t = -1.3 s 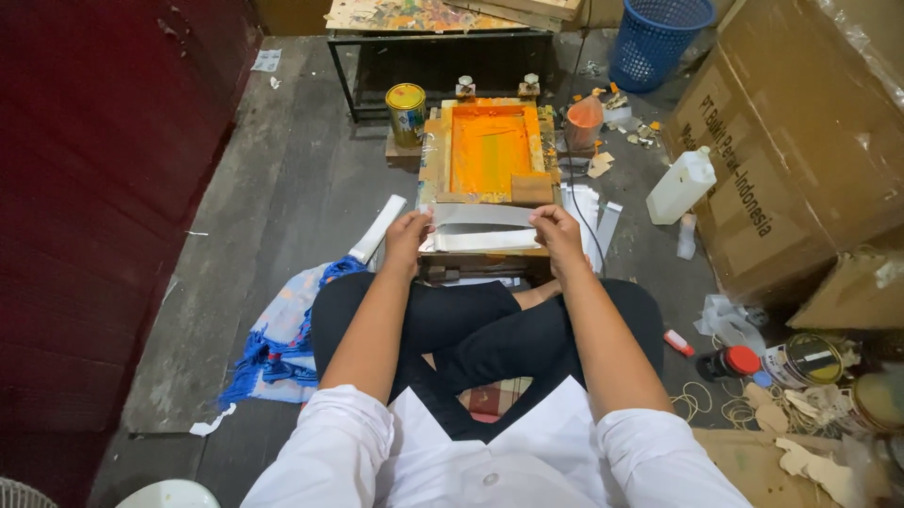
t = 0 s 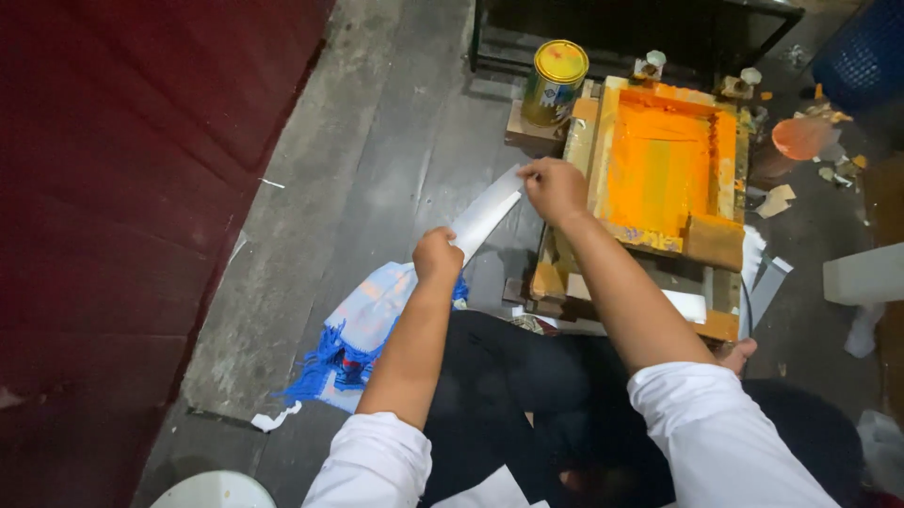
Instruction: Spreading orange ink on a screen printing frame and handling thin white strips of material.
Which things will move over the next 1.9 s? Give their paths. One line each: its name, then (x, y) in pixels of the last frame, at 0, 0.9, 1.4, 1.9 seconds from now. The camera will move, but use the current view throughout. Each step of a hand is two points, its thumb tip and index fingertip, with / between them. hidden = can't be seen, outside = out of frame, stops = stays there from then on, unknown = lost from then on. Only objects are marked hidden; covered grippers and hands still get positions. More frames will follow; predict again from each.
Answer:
thin white strip: (483, 205) (481, 223) stops
left hand: (447, 247)/(454, 239) (456, 258)/(452, 246) (466, 257)/(452, 243) (472, 255)/(451, 225)
right hand: (530, 181)/(522, 177) (508, 208)/(511, 197) (506, 207)/(507, 194) (503, 201)/(502, 186)

